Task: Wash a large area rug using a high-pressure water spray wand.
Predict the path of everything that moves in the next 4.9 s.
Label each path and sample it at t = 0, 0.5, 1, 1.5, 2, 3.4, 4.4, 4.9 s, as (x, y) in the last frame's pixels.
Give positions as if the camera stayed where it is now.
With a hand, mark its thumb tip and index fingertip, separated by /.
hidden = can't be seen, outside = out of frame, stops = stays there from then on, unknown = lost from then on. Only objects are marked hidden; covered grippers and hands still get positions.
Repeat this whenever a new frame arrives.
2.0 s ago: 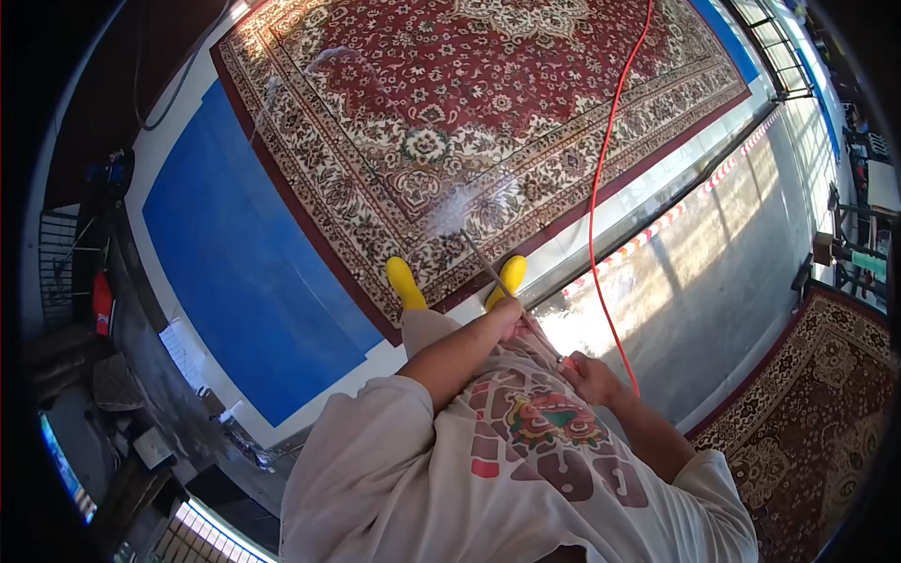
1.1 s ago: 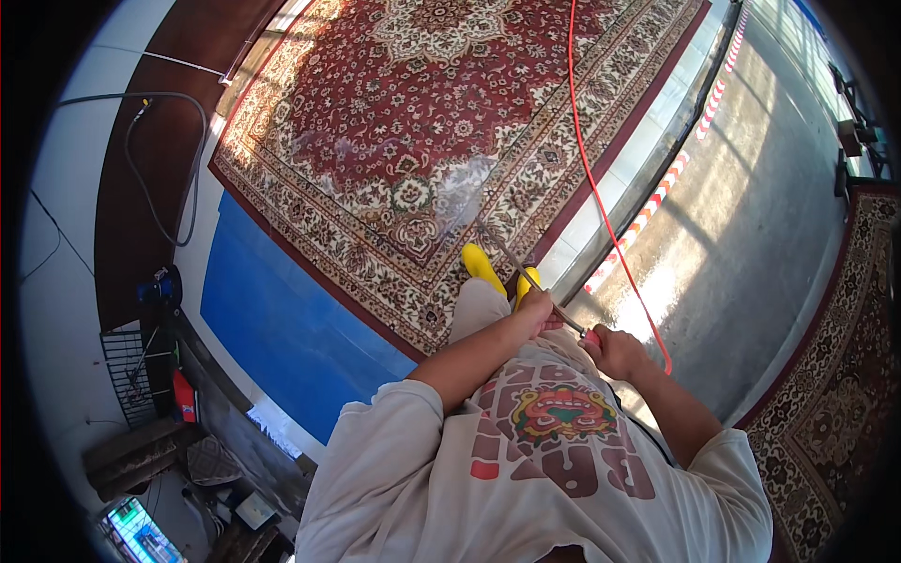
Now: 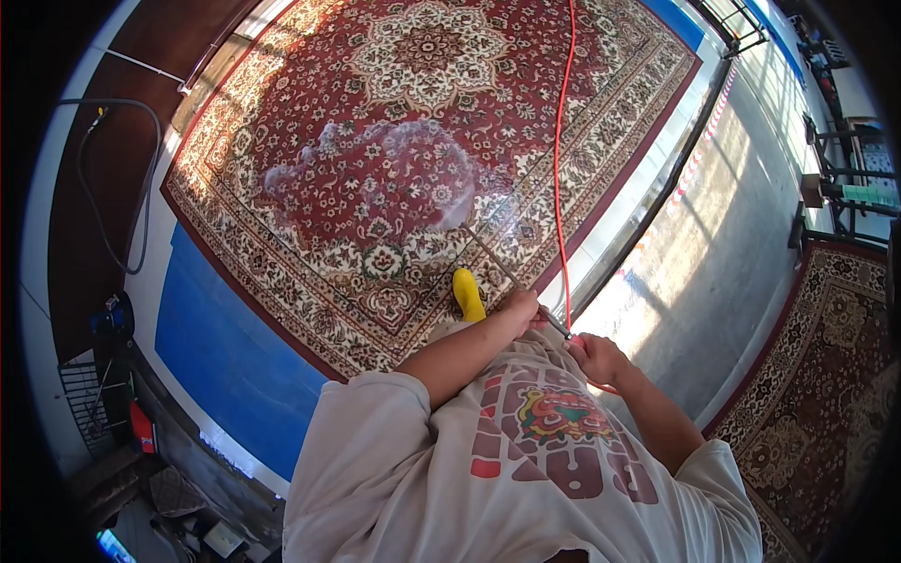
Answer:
metal spray wand with red handle: (524, 289) (543, 256) (604, 239) (613, 205) (621, 180) (610, 122) (587, 29) (589, 63)
left hand: (535, 291)/(542, 299) (521, 252)/(518, 250) (458, 255)/(456, 255) (495, 236)/(489, 234) (492, 221)/(485, 221) (427, 156)/(429, 161) (484, 104)/(478, 109) (493, 110)/(490, 117)
right hand: (568, 346)/(578, 347) (588, 307)/(593, 309) (642, 279)/(648, 286) (664, 254)/(665, 262) (659, 221)/(661, 230) (664, 160)/(672, 176) (619, 46)/(623, 55) (641, 83)/(651, 94)

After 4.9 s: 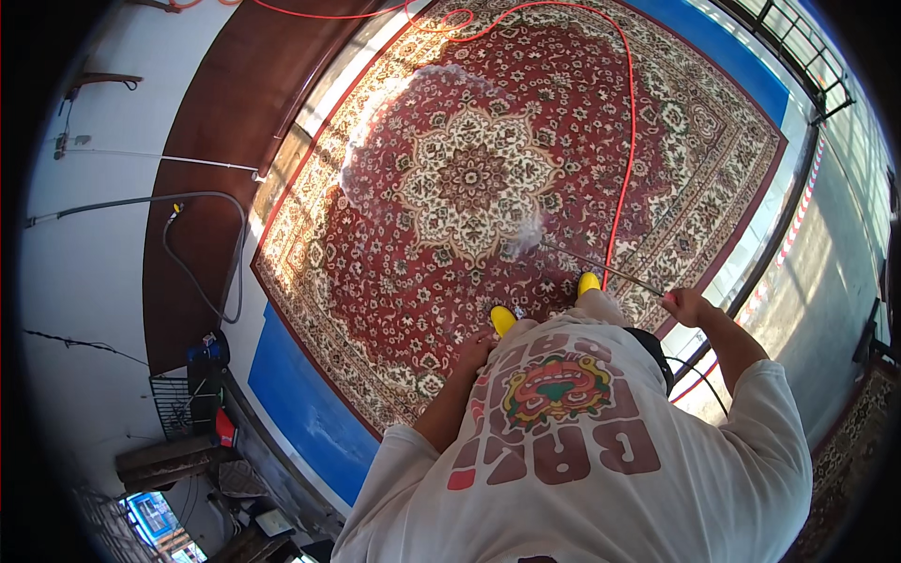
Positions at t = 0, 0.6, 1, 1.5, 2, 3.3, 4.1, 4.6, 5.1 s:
metal spray wand with red handle: (608, 269) (543, 288) (533, 330) (542, 374) (556, 429) (454, 481) (516, 534) (491, 532) (469, 526)
left hand: (491, 340)/(492, 339) (445, 362)/(451, 364) (452, 351)/(456, 352) (468, 372)/(472, 375) (467, 434)/(467, 431) (463, 474)/(470, 476) (527, 532)/(532, 530) (500, 536)/(505, 527) (398, 501)/(398, 503)
right hand: (661, 303)/(675, 308) (585, 333)/(602, 338) (578, 386)/(593, 388) (580, 414)/(596, 412) (585, 463)/(599, 464) (481, 527)/(499, 520) outside outside (489, 554)/(504, 551)

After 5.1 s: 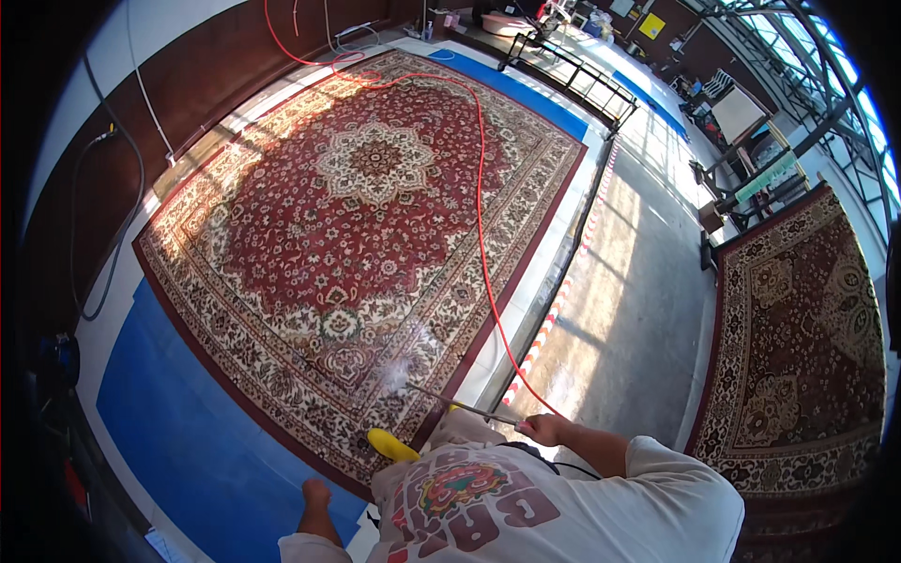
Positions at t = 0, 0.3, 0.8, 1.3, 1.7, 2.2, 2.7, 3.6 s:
metal spray wand with red handle: (466, 407) (417, 354) (368, 254) (442, 311) (389, 271) (327, 225) (362, 241) (333, 212)
left hand: (325, 482)/(326, 488) (318, 460)/(323, 464) (298, 374)/(298, 374) (299, 351)/(300, 353) (263, 304)/(266, 306) (229, 327)/(231, 332) (248, 265)/(250, 270) (248, 271)/(250, 279)
right hand: (517, 428)/(529, 430) (464, 380)/(475, 386) (419, 287)/(431, 301) (498, 341)/(510, 349) (422, 287)/(439, 299) (365, 248)/(379, 257) (398, 253)/(414, 262) (367, 225)/(380, 232)

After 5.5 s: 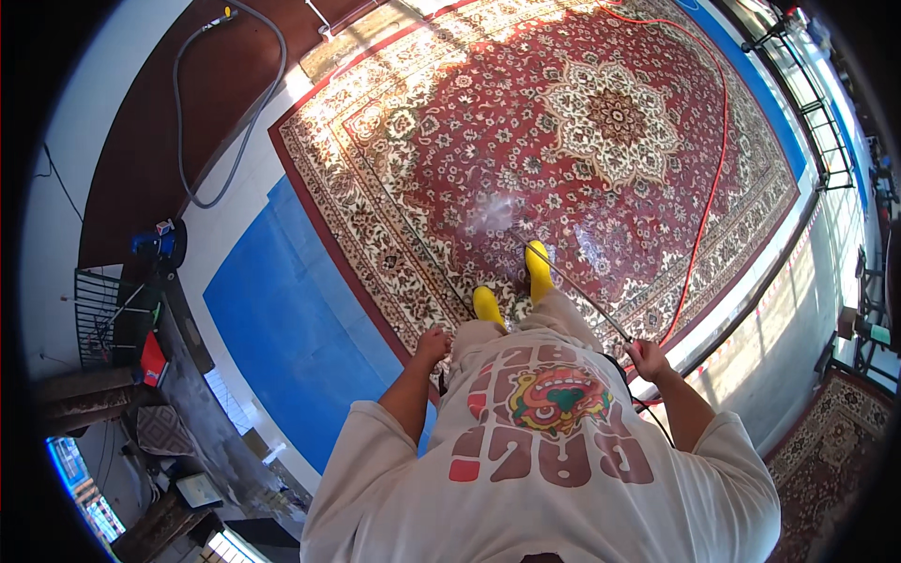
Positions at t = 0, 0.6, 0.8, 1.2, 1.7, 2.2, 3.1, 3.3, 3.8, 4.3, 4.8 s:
metal spray wand with red handle: (580, 291) (612, 352) (629, 380) (630, 368) (628, 365) (592, 310) (582, 300) (594, 304) (606, 300) (622, 308) (593, 261)
left hand: (448, 331)/(451, 333) (457, 340)/(461, 340) (476, 356)/(477, 353) (498, 400)/(496, 393) (487, 405)/(486, 400) (459, 380)/(456, 375) (421, 344)/(416, 341) (441, 338)/(436, 335) (490, 333)/(484, 327) (500, 336)/(495, 328) (505, 332)/(499, 324)
right hand: (626, 345)/(634, 355) (650, 411)/(656, 414) (664, 430)/(670, 437) (652, 412)/(655, 414) (649, 400)/(654, 402) (625, 362)/(632, 368) (618, 353)/(626, 358) (632, 358)/(640, 364) (643, 351)/(650, 357) (661, 354)/(667, 357) (643, 329)/(647, 332)

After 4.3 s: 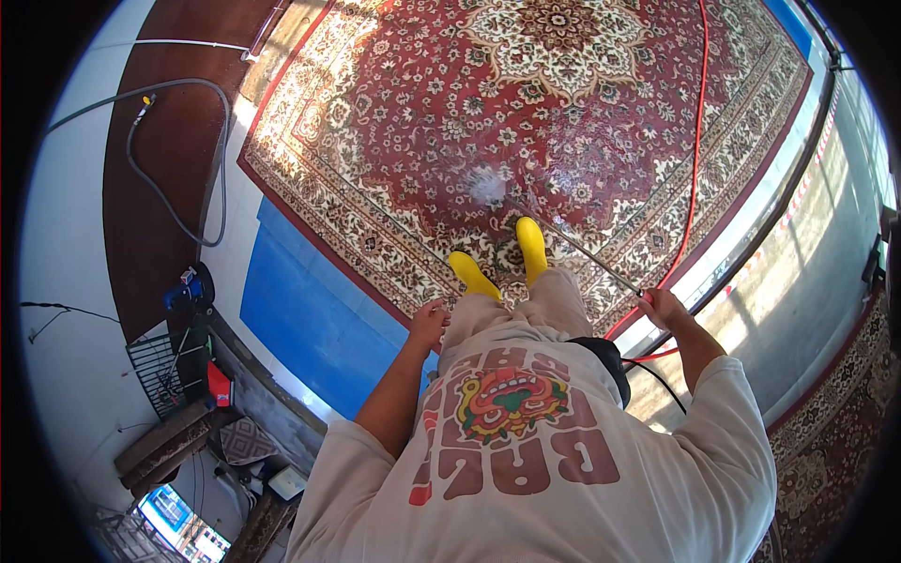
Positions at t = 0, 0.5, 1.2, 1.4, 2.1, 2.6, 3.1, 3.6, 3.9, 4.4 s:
metal spray wand with red handle: (583, 251) (526, 209) (492, 216) (508, 230) (478, 183) (424, 109) (388, 80) (518, 254) (494, 280) (604, 376)
left hand: (443, 311)/(442, 302) (447, 306)/(445, 296) (430, 291)/(431, 283) (404, 312)/(404, 303) (385, 314)/(389, 309) (385, 250)/(387, 247) (387, 278)/(390, 274) (422, 310)/(427, 307) (444, 347)/(447, 351) (490, 333)/(490, 329)
right hand: (638, 301)/(650, 302) (601, 278)/(614, 277) (550, 279)/(570, 278) (557, 291)/(576, 293) (529, 239)/(548, 242) (477, 151)/(500, 160) (441, 117)/(471, 120) (584, 321)/(605, 323) (577, 371)/(592, 365) (652, 433)/(662, 430)

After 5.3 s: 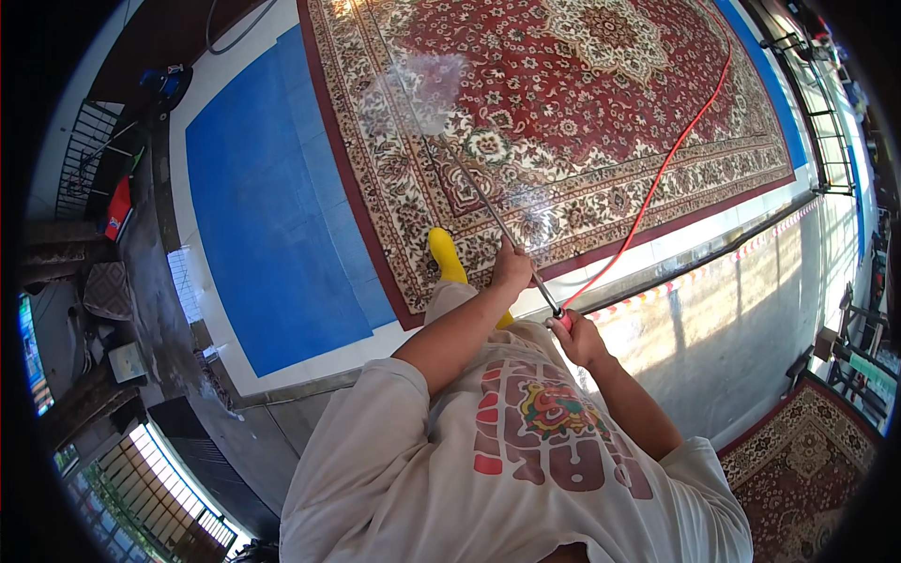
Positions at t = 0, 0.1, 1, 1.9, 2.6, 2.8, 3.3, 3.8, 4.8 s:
metal spray wand with red handle: (503, 228) (511, 247) (475, 207) (453, 172) (575, 335) (571, 316) (517, 200) (443, 89) (478, 360)
left hand: (524, 251)/(515, 235) (529, 265)/(526, 257) (484, 213)/(488, 216) (465, 185)/(465, 188) (408, 296)/(411, 304) (414, 272)/(411, 272) (396, 252)/(392, 251) (329, 202)/(331, 207) (333, 288)/(338, 285)
right hand: (552, 321)/(561, 325) (555, 335)/(563, 338) (511, 270)/(520, 281) (485, 236)/(497, 249) (601, 406)/(607, 410) (599, 389)/(604, 395) (551, 267)/(561, 282) (477, 135)/(491, 155) (497, 427)/(507, 437)

